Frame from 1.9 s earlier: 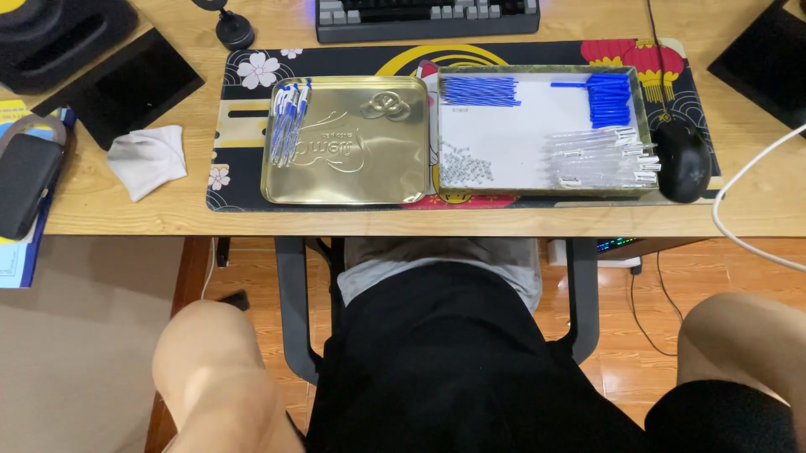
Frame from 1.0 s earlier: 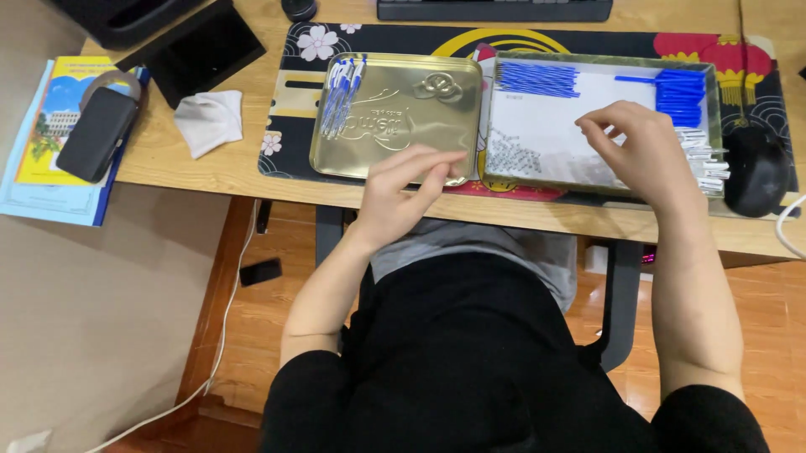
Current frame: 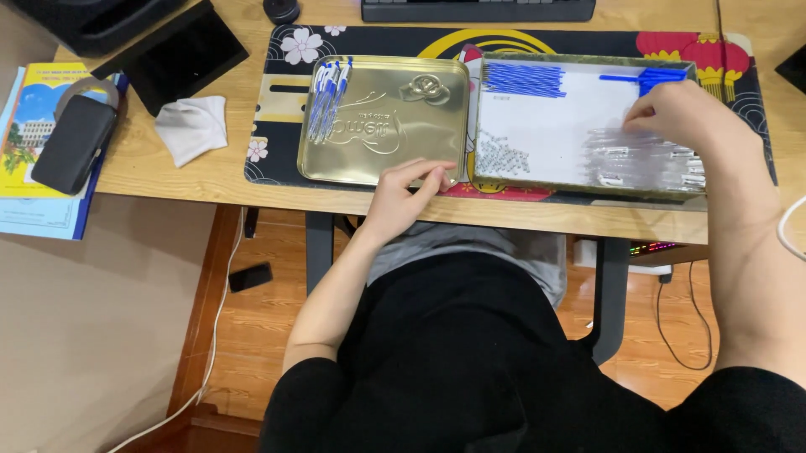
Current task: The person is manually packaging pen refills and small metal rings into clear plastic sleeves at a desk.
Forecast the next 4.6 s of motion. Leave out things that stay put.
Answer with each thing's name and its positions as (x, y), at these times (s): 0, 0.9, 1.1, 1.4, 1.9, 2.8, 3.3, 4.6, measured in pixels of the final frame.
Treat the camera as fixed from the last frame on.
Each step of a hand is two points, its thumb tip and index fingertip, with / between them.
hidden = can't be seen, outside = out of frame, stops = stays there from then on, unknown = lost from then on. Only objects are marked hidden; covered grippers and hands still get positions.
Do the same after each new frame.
clear pen barrel with white clip: hidden (494, 131) (420, 103) (416, 99) (440, 131) (483, 173) (476, 167) (460, 156)
left hand: (440, 171)/(455, 166) (456, 155)/(465, 148) (431, 150)/(428, 136) (431, 148)/(410, 106) (435, 155)/(440, 124) (478, 179)/(482, 167) (473, 177)/(478, 163) (466, 171)/(467, 153)
right hand: (635, 124)/(628, 133) (518, 113)/(502, 111) (498, 109)/(496, 97) (497, 113)/(495, 103) (525, 121)/(520, 108) (521, 170)/(522, 164) (522, 158)/(516, 149) (539, 85)/(542, 96)

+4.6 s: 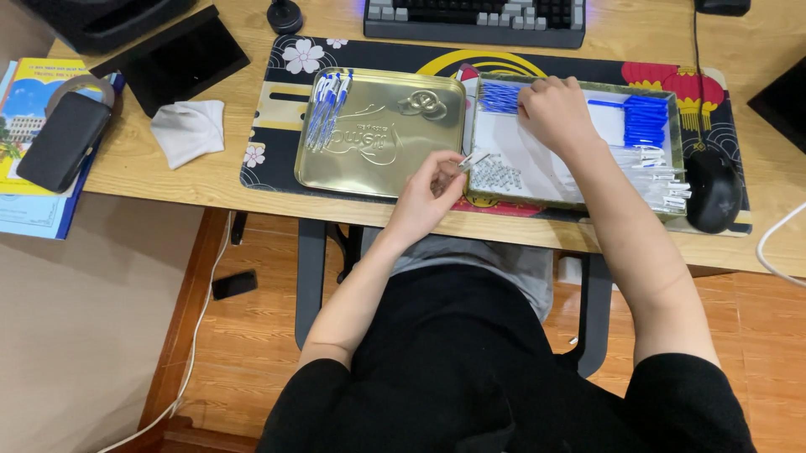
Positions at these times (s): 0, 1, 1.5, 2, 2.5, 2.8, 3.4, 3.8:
clear pen barrel with white clip: (458, 167) (455, 177) (469, 186) (475, 195) (467, 188) stops
thin blue pen refill: hidden (509, 169) (536, 174) (529, 181) (478, 184) hidden hidden hidden
left hand: (464, 181)/(465, 164) (469, 186)/(470, 178) (486, 193)/(484, 188) (483, 201)/(484, 188) (480, 194)/(479, 182) stops
right hand: (533, 103)/(536, 114) (517, 175)/(505, 172) (542, 172)/(527, 177) (541, 176)/(523, 179) (532, 174)/(518, 165) (593, 121)/(585, 114) (634, 123)/(621, 120) (635, 118)/(628, 116)

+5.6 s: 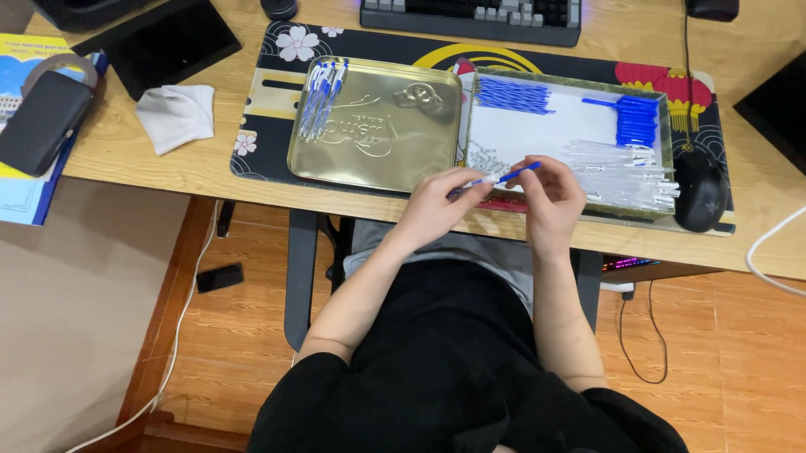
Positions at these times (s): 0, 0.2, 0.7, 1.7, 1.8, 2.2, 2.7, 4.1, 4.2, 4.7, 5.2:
blue plastic pen plunger: (519, 171) (522, 178) (507, 185) (499, 185) (502, 181) (491, 184) (498, 178) (512, 172) (513, 176) (513, 188) (514, 176)
left hand: (487, 187)/(489, 181) (492, 195)/(485, 193) (492, 194)/(492, 186) (492, 194)/(492, 190) (489, 197)/(495, 184) (474, 192)/(487, 182) (470, 181)/(480, 169) (473, 180)/(484, 162) (474, 181)/(483, 167) stops
right hand: (517, 172)/(522, 160) (530, 174)/(536, 161) (510, 184)/(516, 177) (500, 186)/(516, 174) (502, 185)/(516, 178) (491, 187)/(501, 183) (498, 183)/(504, 179) (533, 175)/(513, 167) (531, 175)/(511, 167) (519, 183)/(501, 179) (544, 172)/(518, 163)

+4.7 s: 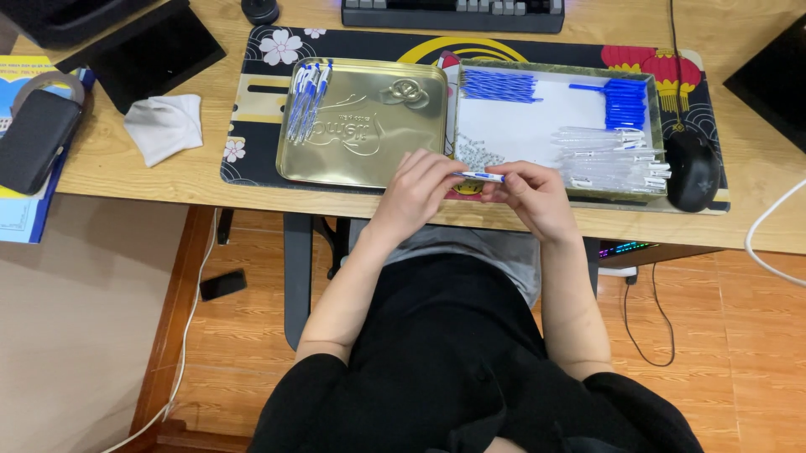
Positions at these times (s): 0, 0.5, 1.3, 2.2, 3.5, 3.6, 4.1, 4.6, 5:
clear pen barrel with white clip: (469, 175) (468, 168) (476, 172) (400, 107) hidden hidden hidden hidden hidden
blue plastic pen plunger: (501, 179) (502, 167) (509, 170) (425, 89) hidden hidden hidden hidden hidden
left hand: (463, 178)/(467, 169) (459, 174)/(467, 164) (464, 177)/(473, 168) (398, 121)/(399, 107) (319, 89)/(312, 87) (320, 86)/(317, 85) (326, 88)/(318, 89) (330, 90)/(327, 90) (415, 125)/(408, 132)
right hand: (508, 173)/(490, 170) (532, 160)/(506, 153) (533, 160)/(504, 145) (551, 149)/(524, 148) (541, 149)/(522, 156) (540, 149)/(523, 155) (531, 136)/(520, 138) (551, 95)/(537, 99) (530, 94)/(524, 97)

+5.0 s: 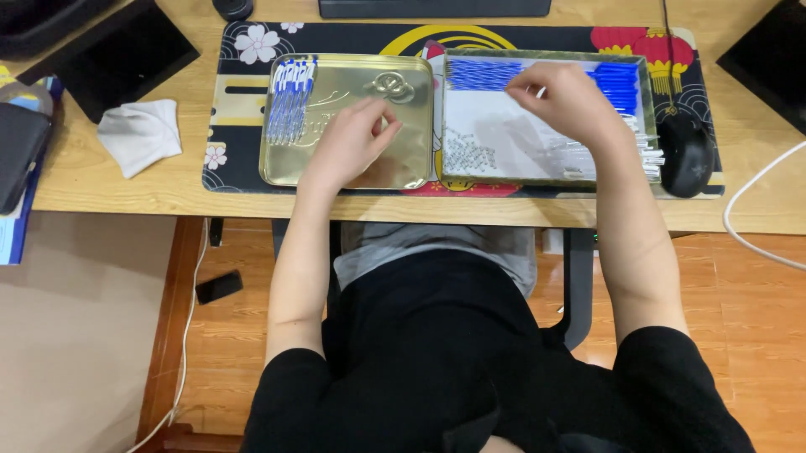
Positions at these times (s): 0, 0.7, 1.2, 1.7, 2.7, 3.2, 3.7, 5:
clear pen barrel with white clip: hidden hidden hidden (468, 155) (441, 154) (432, 154) (456, 171) (447, 155)
small metal spring: hidden hidden hidden hidden hidden (497, 130) (496, 160) hidden
left hand: (396, 125)/(389, 133) (420, 159)/(415, 166) (430, 175)/(427, 180) (468, 168)/(472, 142) (437, 168)/(440, 160) (432, 164)/(437, 154) (449, 175)/(457, 164) (439, 165)/(446, 150)
right hand: (514, 87)/(508, 90) (581, 133)/(578, 136) (589, 132)/(582, 133) (488, 150)/(482, 130) (490, 148)/(488, 142) (492, 141)/(496, 136) (499, 159)/(499, 156) (479, 113)/(471, 98)

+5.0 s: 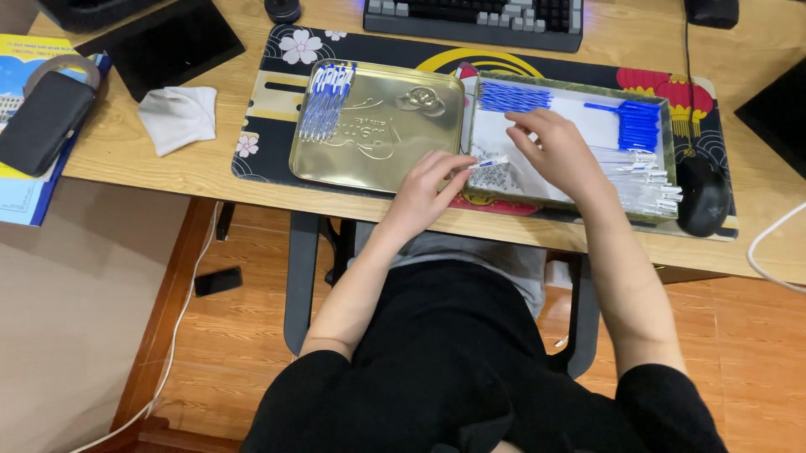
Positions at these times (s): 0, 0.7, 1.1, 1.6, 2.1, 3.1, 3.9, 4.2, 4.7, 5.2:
clear pen barrel with white clip: (479, 165) (474, 162) (449, 147) (461, 166) (467, 172) (492, 180) (485, 176) (487, 177) (485, 176) (478, 171)
thin blue pen refill: hidden hidden hidden (519, 160) (525, 162) (573, 165) (545, 166) (550, 168) (536, 170) (485, 169)
left hand: (469, 173)/(478, 160) (465, 174)/(471, 160) (459, 165)/(456, 147) (463, 175)/(467, 161) (465, 180)/(469, 169) (487, 186)/(494, 175) (485, 184)/(491, 173) stops
right hand: (513, 130)/(506, 115) (520, 108)/(521, 112) (520, 126)/(518, 123) (495, 168)/(487, 162) (498, 173)/(491, 168) (567, 165)/(558, 161) (535, 170)/(545, 166) (540, 170)/(550, 161) (553, 169)/(570, 146) (539, 165)/(532, 140)

